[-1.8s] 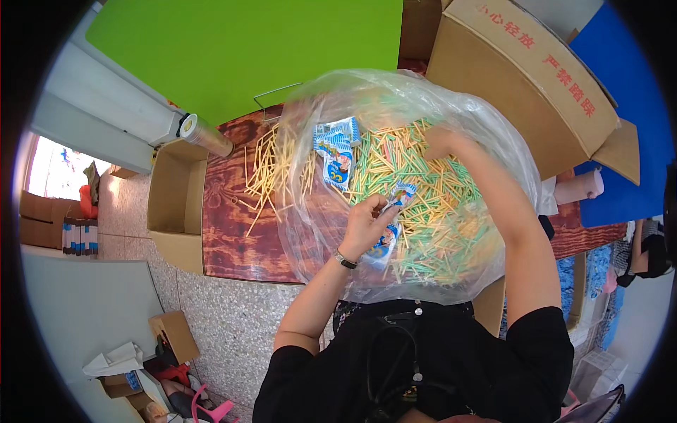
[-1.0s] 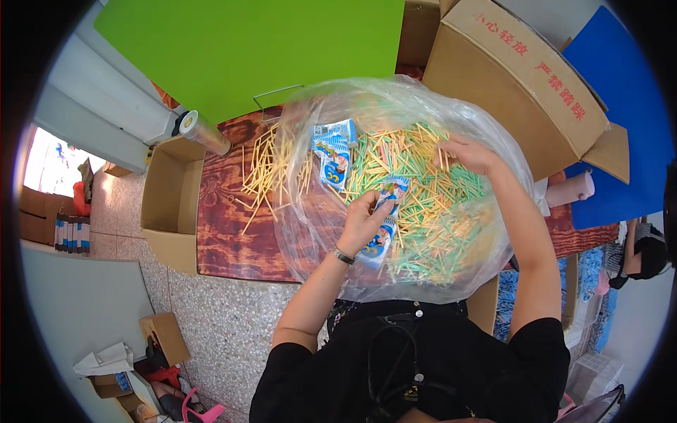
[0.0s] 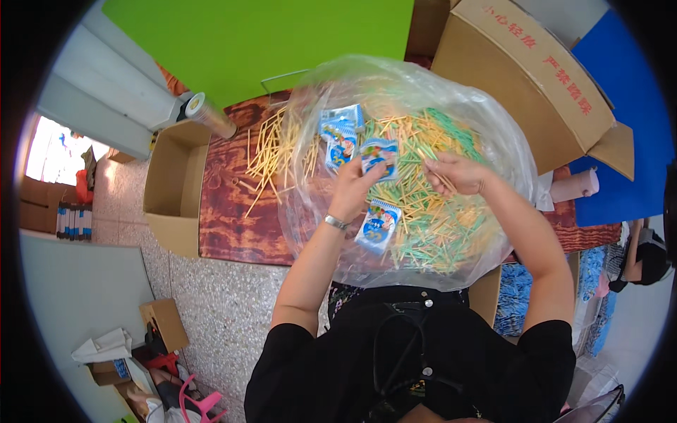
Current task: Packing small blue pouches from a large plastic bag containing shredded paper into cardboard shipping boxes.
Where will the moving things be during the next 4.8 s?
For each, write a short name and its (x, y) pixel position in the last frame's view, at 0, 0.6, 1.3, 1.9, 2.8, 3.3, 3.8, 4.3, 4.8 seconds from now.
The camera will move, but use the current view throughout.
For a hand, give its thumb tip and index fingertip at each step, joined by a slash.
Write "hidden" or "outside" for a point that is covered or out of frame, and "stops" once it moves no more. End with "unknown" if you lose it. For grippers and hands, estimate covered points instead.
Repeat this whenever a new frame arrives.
small blue printed pouch: (380, 159) (311, 181) (340, 178) (343, 177) (357, 167) (353, 164) (341, 151) (343, 145) (344, 146)
bunch of colored sticks: (436, 171) (406, 167) (361, 161) (364, 164) (363, 163) hidden hidden hidden hidden
left hand: (384, 165)/(386, 158) (317, 184)/(315, 177) (348, 183)/(332, 177) (353, 180)/(335, 174) (361, 176)/(353, 161) (371, 169)/(355, 153) (336, 170)/(328, 156) (351, 166)/(350, 153) (384, 205)/(370, 208)
right hand: (425, 163)/(427, 175) (356, 207)/(360, 199) (370, 170)/(382, 162) (379, 176)/(393, 163) (387, 169)/(379, 150) (376, 160)/(354, 134) (357, 141)/(350, 127) (390, 217)/(395, 200) (397, 198)/(396, 187)

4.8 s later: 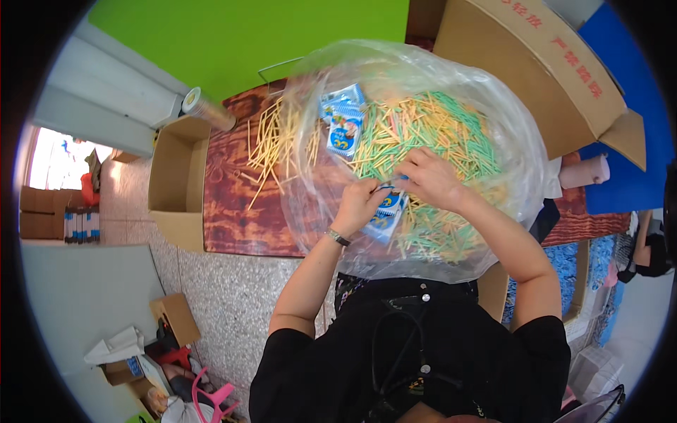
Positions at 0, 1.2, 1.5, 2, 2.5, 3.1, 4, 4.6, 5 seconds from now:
small blue printed pouch: (388, 202) (412, 187) (408, 183) (384, 181) (296, 180) (329, 171) (344, 172) (357, 168) (346, 147)
bunch of colored sticks: hidden hidden (486, 152) (441, 166) (415, 159) (380, 150) (364, 157) (374, 153) hidden
left hand: (389, 193)/(375, 195) (407, 194)/(399, 194) (407, 191)/(395, 193) (390, 186)/(392, 167) (305, 180)/(302, 173) (336, 180)/(324, 181) (347, 177)/(338, 175) (353, 175)/(349, 167) (351, 157)/(348, 157)
right hand: (402, 185)/(401, 174) (490, 168)/(488, 153) (489, 153)/(487, 146) (439, 161)/(433, 171) (361, 174)/(362, 166) (390, 151)/(390, 148) (378, 163)/(384, 148) (405, 144)/(409, 147) (383, 153)/(382, 124)

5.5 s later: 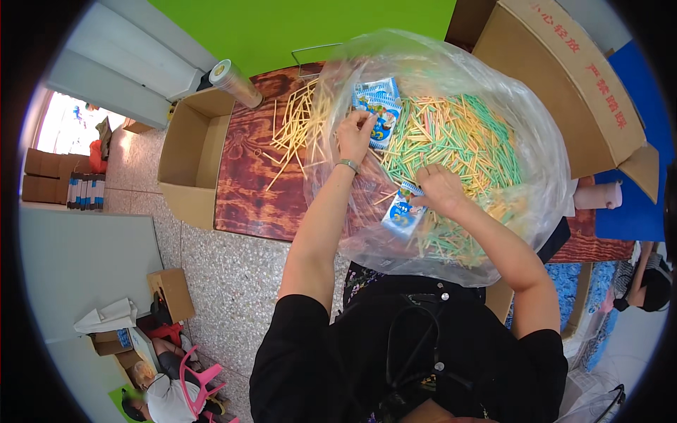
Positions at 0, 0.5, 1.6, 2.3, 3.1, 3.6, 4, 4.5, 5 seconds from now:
small blue printed pouch: (405, 208) (420, 202) (442, 184) (430, 177) (386, 169) (344, 163) (347, 166) (363, 167) (381, 166)
bunch of colored sticks: hidden hidden hidden (508, 162) (464, 157) (445, 151) (427, 146) (401, 140) (397, 152)
left hand: (375, 118)/(371, 121) (403, 180)/(397, 169) (439, 193)/(424, 190) (430, 187)/(416, 184) (393, 180)/(380, 183) (348, 170)/(338, 174) (351, 174)/(339, 180) (372, 174)/(361, 169) (378, 172)/(370, 167)
right hand: (414, 199)/(423, 182) (430, 186)/(430, 180) (506, 177)/(511, 167) (508, 159)/(509, 154) (452, 154)/(461, 166) (378, 187)/(385, 180) (380, 192)/(386, 186) (406, 157)/(413, 143) (412, 162)/(418, 143)

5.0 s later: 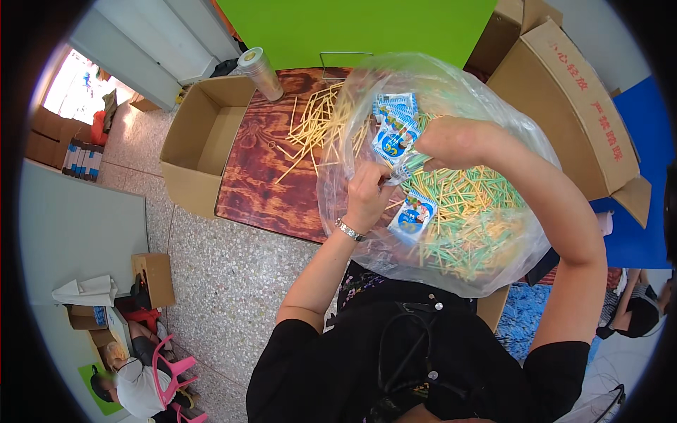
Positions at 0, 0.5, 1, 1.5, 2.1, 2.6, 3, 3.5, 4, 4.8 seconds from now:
small blue printed pouch: (399, 172) (411, 171) (408, 156) (390, 137) stops
small blue printed pouch: (413, 217) (413, 217) (413, 217) (413, 217) (417, 209) (436, 202) (436, 197) (435, 195) (431, 194) (399, 176)
bunch of colored sticks: hidden hidden hidden hidden hidden hidden hidden hidden (506, 176) (431, 189)
left hand: (392, 179)/(387, 173) (397, 177)/(397, 171) (414, 170)/(403, 155) (385, 160)/(390, 149) (412, 192)/(410, 178) (430, 207)/(421, 205) (435, 203)/(418, 201) (433, 200)/(417, 200) (427, 198)/(414, 199) (404, 171)/(405, 164)
right hand: (429, 172)/(436, 156) (440, 152)/(442, 153) (436, 149)/(428, 132) (405, 150)/(411, 145) (434, 200)/(435, 195) (447, 199)/(448, 194) (507, 165)/(505, 154) (505, 151)/(506, 140) (499, 163)/(493, 165) (425, 191)/(424, 196)

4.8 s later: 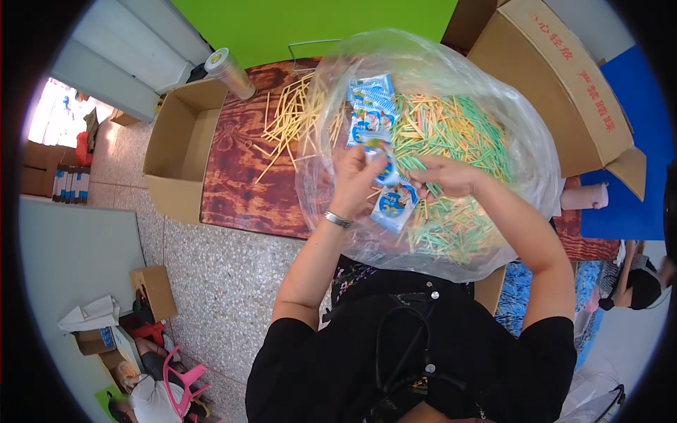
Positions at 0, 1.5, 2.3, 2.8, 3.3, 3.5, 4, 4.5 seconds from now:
small blue printed pouch: (381, 162) (379, 160) (375, 129) stops
small blue printed pouch: (395, 207) (395, 207) (395, 207) (398, 200) (416, 174) (420, 176) (425, 174) (424, 171)
bunch of colored sticks: (417, 172) (398, 149) hidden hidden hidden hidden hidden hidden
left hand: (386, 156)/(386, 148) (376, 163)/(371, 157) (365, 139)/(366, 132) (361, 130)/(353, 123) (404, 177)/(400, 183) (413, 177)/(399, 179) stops
right hand: (410, 175)/(410, 179) (421, 143)/(421, 140) (395, 131)/(393, 122) (407, 186)/(412, 175) (419, 162)/(420, 161) (433, 160)/(428, 155) (481, 112)/(480, 106) (482, 111)/(483, 105)

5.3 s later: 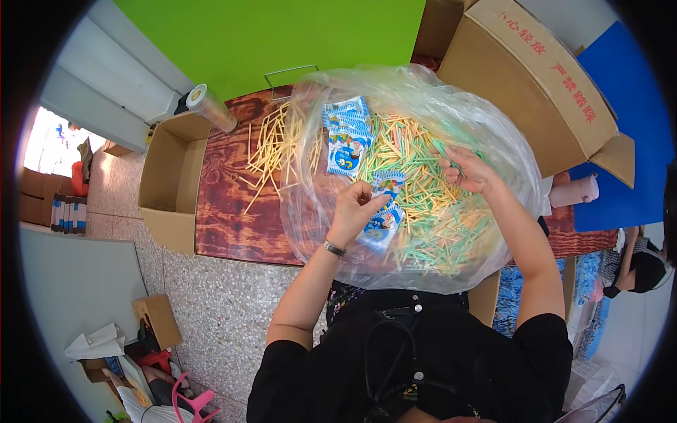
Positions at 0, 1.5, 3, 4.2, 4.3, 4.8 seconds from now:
small blue printed pouch: (386, 190) (350, 175) (350, 170) (344, 160) stops
small blue printed pouch: (381, 227) (381, 227) (381, 227) (385, 202) (385, 203) (387, 198)
bunch of colored sticks: (449, 160) (378, 153) hidden hidden hidden hidden
left hand: (387, 198)/(370, 203) (353, 184)/(342, 179) (354, 182)/(346, 162) (379, 203)/(369, 204) (385, 200)/(375, 206) (391, 198)/(375, 202)
right hand: (446, 149)/(434, 152) (386, 165)/(391, 151) (358, 161)/(363, 151) (387, 191)/(391, 186) (392, 190)/(394, 185) (465, 107)/(457, 99)

